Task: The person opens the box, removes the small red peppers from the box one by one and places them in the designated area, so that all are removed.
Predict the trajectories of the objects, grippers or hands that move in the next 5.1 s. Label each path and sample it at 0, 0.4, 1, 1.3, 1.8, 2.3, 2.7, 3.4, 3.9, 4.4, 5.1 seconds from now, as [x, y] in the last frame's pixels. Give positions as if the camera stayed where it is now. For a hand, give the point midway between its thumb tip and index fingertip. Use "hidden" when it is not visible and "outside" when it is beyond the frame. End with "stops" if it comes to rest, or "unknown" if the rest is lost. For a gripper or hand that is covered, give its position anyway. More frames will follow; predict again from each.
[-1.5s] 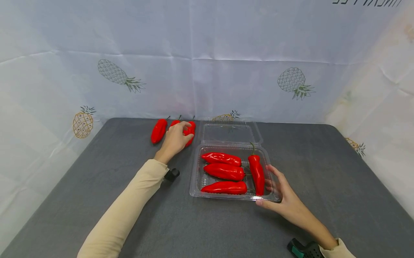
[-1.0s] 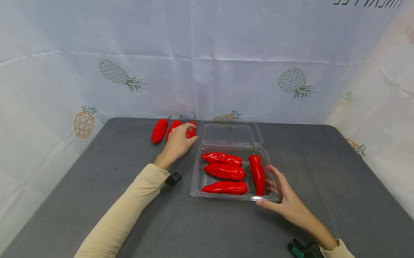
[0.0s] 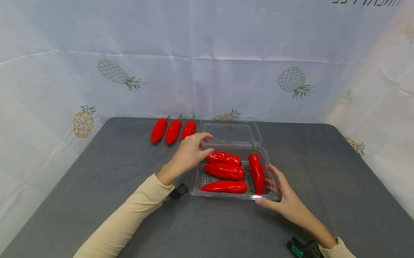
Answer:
small red pepper: [225, 187] [225, 187] [225, 187] [225, 187] [225, 187] [226, 186] [226, 185] [227, 184] [229, 185] [226, 175] [216, 162]
left hand: [213, 145] [220, 154] [228, 172] [231, 183] [232, 189] [233, 187] [230, 187] [229, 185] [234, 186] [230, 173] [219, 160]

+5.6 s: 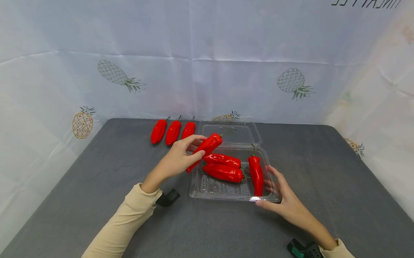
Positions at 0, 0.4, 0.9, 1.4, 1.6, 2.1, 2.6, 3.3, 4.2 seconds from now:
small red pepper: [205, 149] [197, 142] [183, 133] [163, 127] [157, 126] [149, 126] [145, 128] [140, 132] [142, 129]
left hand: [205, 146] [196, 139] [181, 129] [159, 120] [152, 119] [144, 119] [139, 122] [133, 127] [135, 125]

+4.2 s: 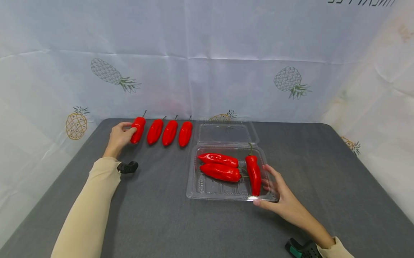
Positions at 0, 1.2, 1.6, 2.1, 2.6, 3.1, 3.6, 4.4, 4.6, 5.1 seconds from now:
left hand: [131, 126] [132, 131] [132, 129] [130, 127] [135, 125] [142, 126] [151, 127] [165, 132] [169, 134] [183, 141]

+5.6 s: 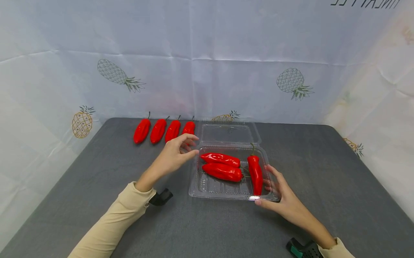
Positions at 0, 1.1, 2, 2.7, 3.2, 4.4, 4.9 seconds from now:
small red pepper: [223, 172] [223, 172] [223, 172] [224, 178] stops
left hand: [198, 147] [220, 161] [227, 169] [227, 180] stops

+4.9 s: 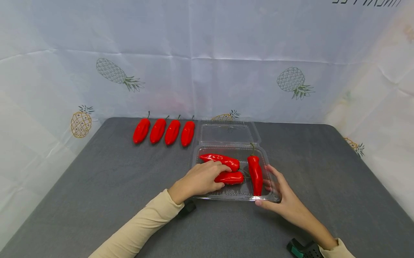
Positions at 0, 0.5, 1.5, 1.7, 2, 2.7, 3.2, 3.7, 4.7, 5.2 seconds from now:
small red pepper: [224, 178] [224, 180] [222, 172] [221, 168] [216, 159] [202, 149] [188, 148] [180, 151] [175, 166] [177, 169]
left hand: [227, 180] [228, 183] [227, 176] [227, 170] [223, 159] [205, 146] [189, 144] [179, 147] [172, 158] [175, 160]

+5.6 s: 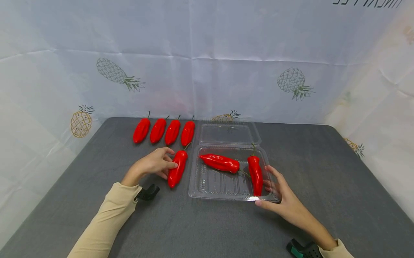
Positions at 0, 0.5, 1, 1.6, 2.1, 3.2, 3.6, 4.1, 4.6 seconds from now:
left hand: [174, 161] [175, 161] [175, 159] [175, 154] [185, 154] [211, 165] [217, 167] [224, 167] [230, 167]

